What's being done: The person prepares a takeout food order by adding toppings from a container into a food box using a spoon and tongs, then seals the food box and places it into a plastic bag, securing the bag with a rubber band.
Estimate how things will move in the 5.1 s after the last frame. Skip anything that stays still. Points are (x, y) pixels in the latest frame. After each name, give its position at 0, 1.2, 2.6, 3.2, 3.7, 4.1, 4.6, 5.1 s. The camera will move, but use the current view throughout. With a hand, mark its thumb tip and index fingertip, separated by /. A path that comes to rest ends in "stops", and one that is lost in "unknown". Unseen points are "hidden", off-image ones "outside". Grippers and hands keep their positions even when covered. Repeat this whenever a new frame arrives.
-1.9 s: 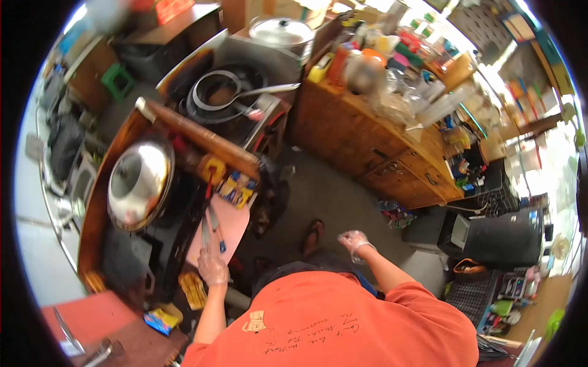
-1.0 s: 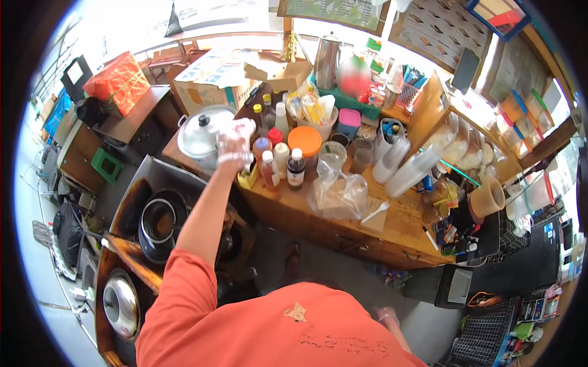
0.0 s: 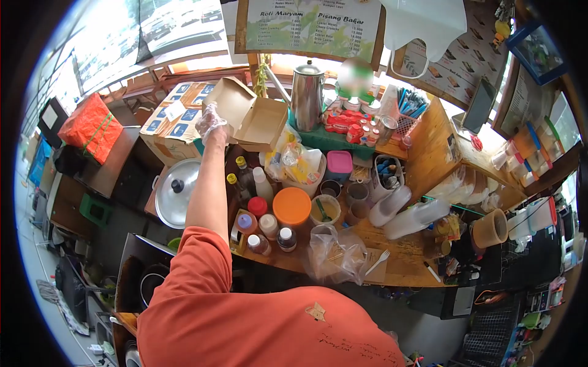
brown cardboard takeout box: (246, 115) (273, 354) outside outside outside outside outside outside
left hand: (211, 104)/(216, 114) outside outside outside outside outside stops
right hand: (382, 326)/(388, 328) (277, 363)/(260, 360) outside outside outside outside outside outside

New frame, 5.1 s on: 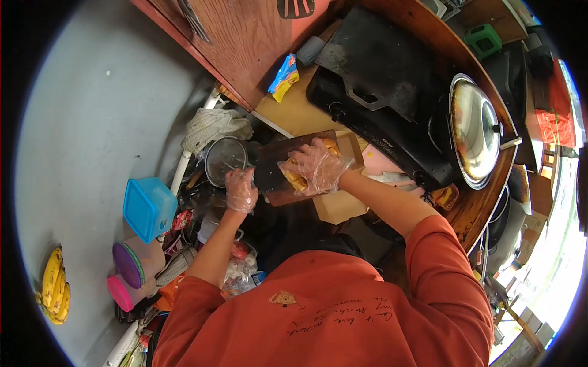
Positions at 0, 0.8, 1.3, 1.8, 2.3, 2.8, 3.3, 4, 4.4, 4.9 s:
brown cardboard takeout box: (341, 188) (341, 188) (335, 181) (349, 181) (394, 233) (393, 280) (390, 323) (379, 350) (391, 361) (386, 356)
toasted bread cut into squares: (311, 165) (328, 159) (328, 156) (338, 158) (378, 206) (392, 256) (397, 309) (386, 343) (397, 355) (394, 349)
dark wooden cutting board: (296, 169) (264, 193) (260, 186) (264, 179) (322, 151) (334, 152) (388, 261) hidden hidden hidden
left hand: (252, 186)/(254, 169) (215, 222)/(211, 205) (210, 210)/(208, 198) (208, 195)/(209, 186) (264, 137)/(274, 125) (287, 135)/(298, 123) (387, 278)/(394, 275) (414, 324)/(415, 322) (428, 328)/(429, 326) (420, 339)/(422, 338)
right hand: (303, 195)/(283, 167) (325, 174)/(316, 147) (362, 155)/(373, 147) (372, 162)/(372, 158) (412, 226)/(413, 223) (404, 288)/(403, 286) (386, 329)/(385, 328) (381, 357)/(379, 357) (391, 363)/(392, 362) (391, 353)/(389, 351)

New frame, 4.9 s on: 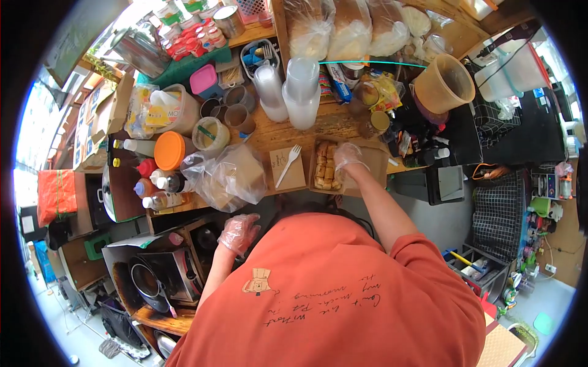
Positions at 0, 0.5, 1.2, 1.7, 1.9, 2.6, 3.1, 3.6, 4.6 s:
white tub of pale yellow topping: (210, 135) (210, 135) (211, 134) (202, 134) (204, 135) (225, 137) (348, 177) (383, 192) (367, 182)
green plastic spoon: (208, 133) (208, 133) (210, 133) (202, 134) (203, 136) (221, 140) (343, 176) (384, 196) (370, 181)
left hand: (258, 228)/(256, 218) (256, 224)/(253, 212) (213, 246)/(210, 235) (192, 237)/(190, 225) (187, 230)/(186, 217) (184, 150)/(184, 134) (310, 166)/(329, 156) (372, 189)/(372, 174) (361, 175)/(353, 172)
right hand: (338, 158)/(340, 159) (319, 154)/(318, 153) (227, 141)/(230, 139) (210, 130)/(212, 132) (212, 131)/(212, 129) (249, 158)/(252, 138) (370, 187)/(364, 166) (396, 200)/(387, 175) (374, 195)/(383, 167)

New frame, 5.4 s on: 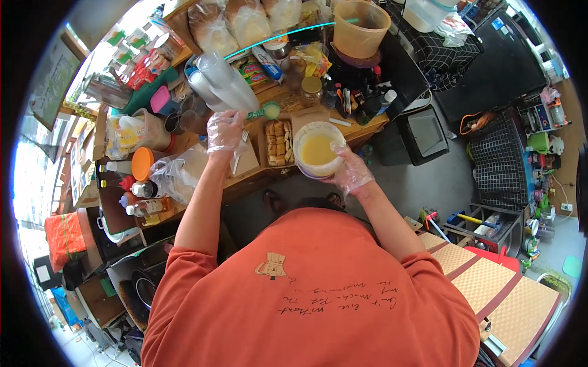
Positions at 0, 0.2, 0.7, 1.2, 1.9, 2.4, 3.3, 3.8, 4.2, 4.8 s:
white tub of pale yellow topping: (319, 150) (333, 154) (346, 156) (344, 158) (338, 161) (336, 161) (332, 162) stops
green plastic spoon: (263, 112) (267, 112) (273, 135) (273, 143) (265, 144) (256, 121) (272, 151) (280, 136) stops
left hand: (244, 113)/(244, 116) (248, 112)/(246, 114) (255, 137)/(252, 138) (256, 146)/(251, 145) (250, 151)/(248, 152) (244, 128)/(242, 126) (263, 161)/(261, 160) (271, 146)/(269, 146) (273, 140)/(271, 139) (274, 142)/(272, 140)
right hand: (336, 151)/(328, 139) (351, 156)/(342, 143) (365, 158)/(354, 148) (362, 159)/(351, 151) (356, 162)/(343, 154) (355, 162)/(342, 153) (350, 163)/(338, 157) stops

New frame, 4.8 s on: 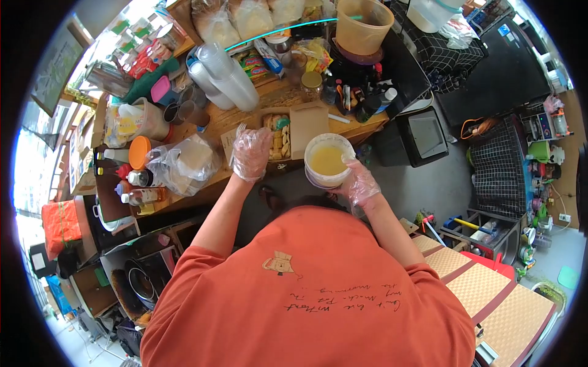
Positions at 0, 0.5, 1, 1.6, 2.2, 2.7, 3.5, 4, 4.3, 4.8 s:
white tub of pale yellow topping: (329, 160) (328, 158) (325, 159) (314, 159) (283, 145) (292, 143) (314, 148) (321, 153) (324, 155) (317, 165)
green plastic spoon: (278, 125) (281, 140) (267, 151) (259, 151) (277, 146) (270, 121) (264, 109) (267, 135) (263, 150) (257, 134)
left hand: (270, 135)/(268, 132) (271, 149)/(270, 148) (257, 162)/(257, 161) (250, 160)/(246, 159) (273, 145)/(270, 144) (255, 118)/(251, 117) (252, 109)/(247, 109) (258, 140)/(256, 141) (258, 158)/(256, 159) (254, 143)/(253, 143)
right hand: (346, 162)/(336, 154) (345, 160)/(335, 152) (342, 160)/(333, 152) (329, 159)/(323, 151) (291, 146)/(295, 128) (302, 139)/(302, 134) (328, 143)/(321, 139) (338, 150)/(329, 143) (340, 153)/(330, 145) (332, 162)/(324, 152)

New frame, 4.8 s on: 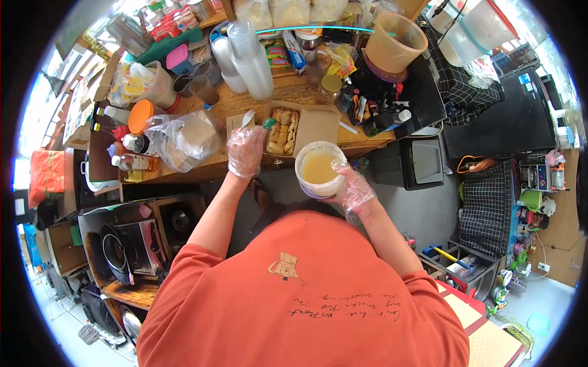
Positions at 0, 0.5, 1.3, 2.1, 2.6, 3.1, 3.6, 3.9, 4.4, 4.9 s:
white tub of pale yellow topping: (321, 169) (292, 156) (170, 96) (179, 107) stops
green plastic spoon: (267, 125) (258, 115) (164, 98) (176, 111) stops
left hand: (262, 133)/(261, 133) (235, 120)/(236, 118) (135, 154)/(129, 146) (136, 152)/(133, 145) (143, 112)/(133, 113) (151, 114)/(134, 106) (149, 113)/(136, 112) (134, 108)/(127, 105) (146, 130)/(149, 123) (155, 162)/(142, 136)
right hand: (336, 169)/(329, 157) (303, 152)/(297, 151) (164, 93)/(178, 85) (180, 99)/(181, 101) (176, 107)/(183, 106) (181, 104)/(189, 101) (182, 110)/(188, 106) (175, 122)/(180, 112) (156, 95)/(147, 112) (175, 115)/(159, 127)

